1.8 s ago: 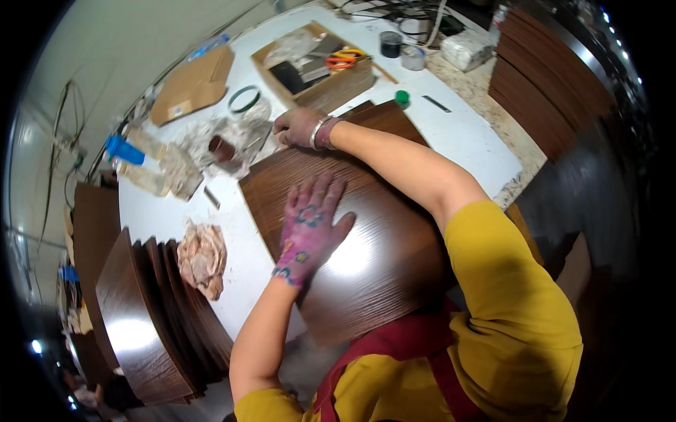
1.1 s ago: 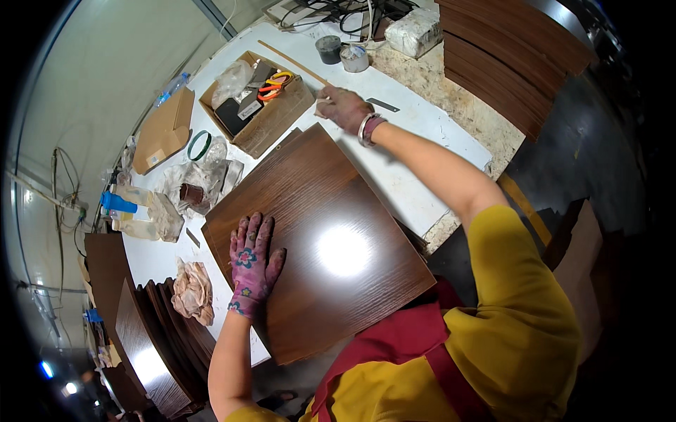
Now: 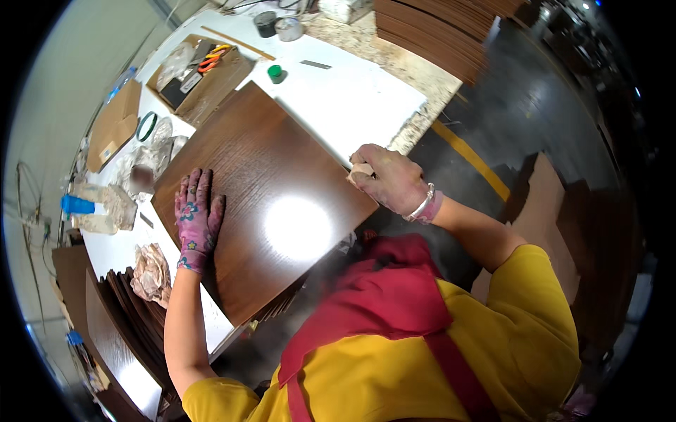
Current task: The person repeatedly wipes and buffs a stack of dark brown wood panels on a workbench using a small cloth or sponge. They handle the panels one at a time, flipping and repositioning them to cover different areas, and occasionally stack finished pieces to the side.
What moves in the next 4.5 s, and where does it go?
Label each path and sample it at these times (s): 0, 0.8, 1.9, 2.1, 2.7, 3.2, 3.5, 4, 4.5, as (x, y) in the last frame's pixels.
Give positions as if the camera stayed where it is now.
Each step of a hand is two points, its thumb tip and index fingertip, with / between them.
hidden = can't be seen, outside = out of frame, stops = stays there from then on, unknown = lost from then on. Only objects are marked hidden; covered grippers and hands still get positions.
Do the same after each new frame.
small tan sanding block: (359, 173) (361, 226) (256, 248) (206, 281) hidden hidden hidden (289, 117) (264, 124)
dark brown wood panel: (264, 198) (264, 198) (264, 198) (264, 198) (264, 198) (264, 198) (264, 198) (256, 199) (215, 220)
left hand: (218, 199)/(206, 172) (221, 188)/(209, 166) (244, 218)/(243, 205) (294, 243)/(278, 212) (304, 253)/(279, 228) (301, 245)/(269, 213) (301, 246)/(269, 211) (239, 315)/(239, 307) (192, 335)/(193, 327)
right hand: (356, 177)/(361, 167) (353, 232)/(362, 214) (249, 256)/(248, 233) (214, 284)/(196, 271) (221, 314)/(220, 311) (163, 206)/(159, 211) (152, 159)/(154, 160) (290, 111)/(283, 108) (273, 113)/(257, 108)

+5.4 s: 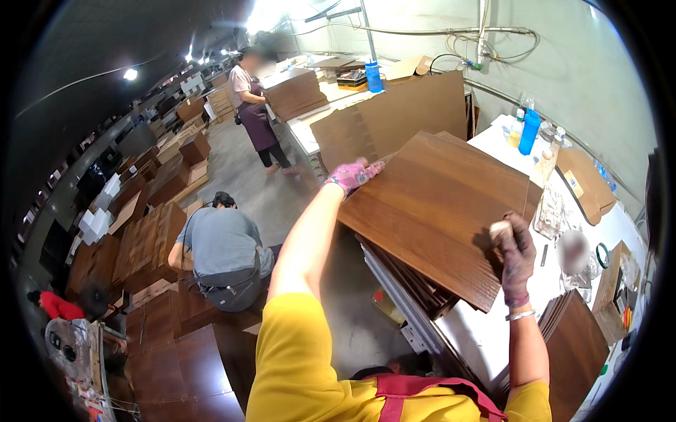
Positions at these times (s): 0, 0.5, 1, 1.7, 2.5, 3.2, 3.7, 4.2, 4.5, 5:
small tan sanding block: (499, 230) (483, 230) (573, 337) (596, 305) (590, 301) (612, 355) (605, 362) hidden hidden outside
dark brown wood panel: (438, 211) (441, 209) (457, 196) stops
left hand: (375, 172)/(369, 164) (390, 159)/(379, 162) (560, 252)/(572, 233) (561, 332)/(561, 308) (557, 326)/(556, 301) (560, 354)/(581, 340) (557, 367)/(571, 354) (560, 363)/(573, 351) (563, 363)/(576, 350) (556, 355)/(569, 346)
right hand: (503, 234)/(504, 219) (488, 232)/(490, 216) (584, 342)/(583, 333) (596, 306)/(597, 300) (591, 301)/(590, 303) (611, 354)/(615, 352) (607, 361)/(607, 362) unknown

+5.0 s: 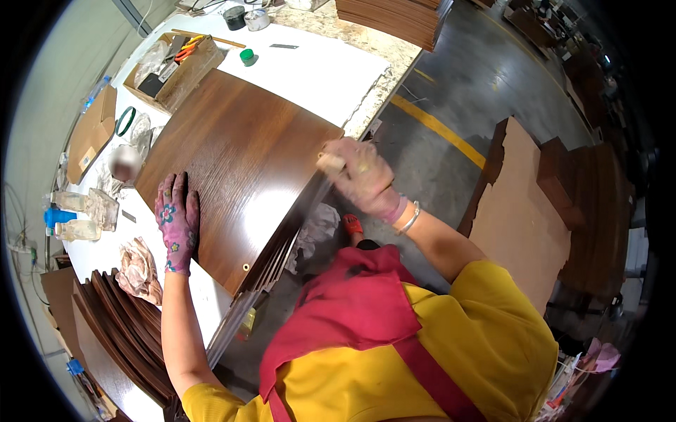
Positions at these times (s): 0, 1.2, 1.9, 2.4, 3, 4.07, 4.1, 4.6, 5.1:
small tan sanding block: (330, 164) (314, 191) (298, 90) hidden hidden (275, 171) (270, 167) (355, 42) (305, 71)
dark brown wood panel: (235, 172) (235, 172) (235, 172) (235, 172) (235, 172) (253, 164) (253, 162) (146, 99) (240, 166)
left hand: (192, 194)/(182, 174) (193, 190)/(183, 172) (247, 187)/(235, 162) (265, 181)/(238, 166) (275, 192)/(246, 170) (170, 153)/(156, 154) (167, 152)/(156, 156) (38, 130)/(29, 133) (287, 263)/(271, 248)
right hand: (327, 162)/(333, 146) (305, 195)/(306, 180) (298, 88)/(289, 74) (229, 290)/(224, 294) (170, 221)/(161, 237) (280, 171)/(272, 153) (276, 169)/(268, 151) (373, 35)/(358, 32) (314, 52)/(317, 69)

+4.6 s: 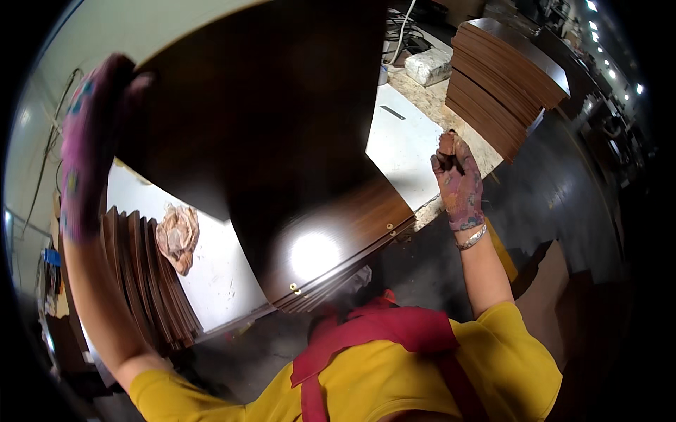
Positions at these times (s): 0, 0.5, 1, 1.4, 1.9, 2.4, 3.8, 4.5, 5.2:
small tan sanding block: (447, 145) (403, 159) (406, 192) (421, 194) (344, 154) (209, 162) (334, 100) (349, 142) (446, 230)
dark brown wood panel: (259, 116) (307, 206) (316, 210) (312, 212) (304, 212) stops
left hand: (146, 83)/(131, 75) (323, 307)/(315, 290) (272, 167)/(262, 161) (366, 193)/(361, 166) (250, 189)/(245, 172) (292, 212)/(280, 189) (276, 213)/(267, 185) (266, 216)/(259, 187) (263, 203)/(258, 178)
right hand: (463, 144)/(452, 136) (416, 146)/(412, 160) (418, 185)/(408, 176) (430, 192)/(427, 179) (350, 164)/(344, 150) (206, 162)/(211, 159) (331, 97)/(330, 96) (350, 141)/(345, 136) (449, 234)/(450, 221)

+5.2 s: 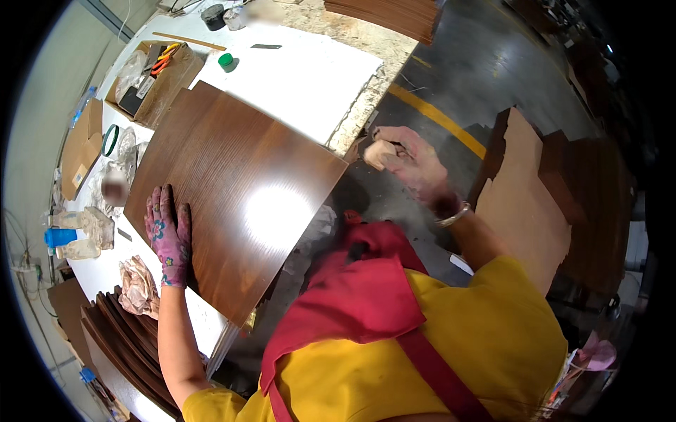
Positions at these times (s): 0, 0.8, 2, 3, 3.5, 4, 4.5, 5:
small tan sanding block: (378, 154) (305, 233) hidden hidden hidden hidden (205, 87) (259, 103)
dark brown wood panel: (232, 198) (232, 198) (232, 198) (232, 198) (232, 198) (232, 198) (232, 198) (215, 185)
left hand: (182, 207)/(165, 186) (185, 199)/(164, 182) (181, 201)/(165, 184) (280, 237)/(259, 224) (271, 223)/(244, 208) (270, 221)/(235, 200) (227, 329)/(228, 320) (237, 313)/(250, 320)
right hand: (382, 158)/(379, 141) (299, 238)/(303, 220) (332, 199)/(336, 183) (240, 326)/(238, 327) (206, 298)/(204, 302) (126, 209)/(126, 212) (203, 82)/(198, 79) (258, 94)/(250, 94)

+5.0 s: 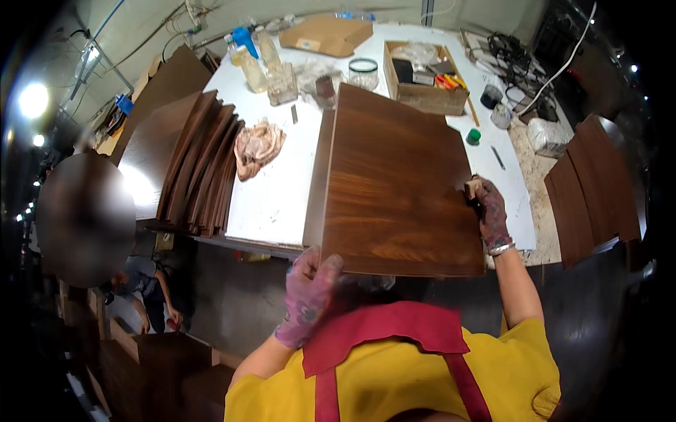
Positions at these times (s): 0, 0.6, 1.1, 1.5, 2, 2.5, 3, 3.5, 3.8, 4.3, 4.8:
small tan sanding block: (472, 189) (244, 127) (183, 142) (154, 148) (269, 128) (439, 181) (424, 149) (328, 106) (327, 106) (402, 107) (458, 115)
dark brown wood panel: (399, 188) (185, 174) (164, 173) (165, 170) (160, 142) stops
dark brown wood panel: (316, 190) (316, 190) (316, 190) (316, 190) (316, 190) (316, 190) (383, 179) (384, 193) stops
left hand: (335, 258)/(331, 271) (123, 235)/(133, 237) (110, 200)/(107, 187) (120, 185)/(121, 181) (129, 167)/(132, 153) (397, 244)/(412, 215) (366, 164)/(367, 142) (377, 170)/(376, 149) (378, 170)/(375, 149) (372, 168)/(373, 143) (365, 164)/(369, 141)
right hand: (479, 185)/(473, 178) (248, 124)/(246, 113) (181, 145)/(185, 126) (154, 147)/(155, 134) (268, 121)/(265, 117) (450, 182)/(442, 175) (432, 150)/(423, 143) (326, 106)/(330, 106) (325, 106)/(329, 106) (403, 110)/(402, 106) (457, 115)/(460, 115)

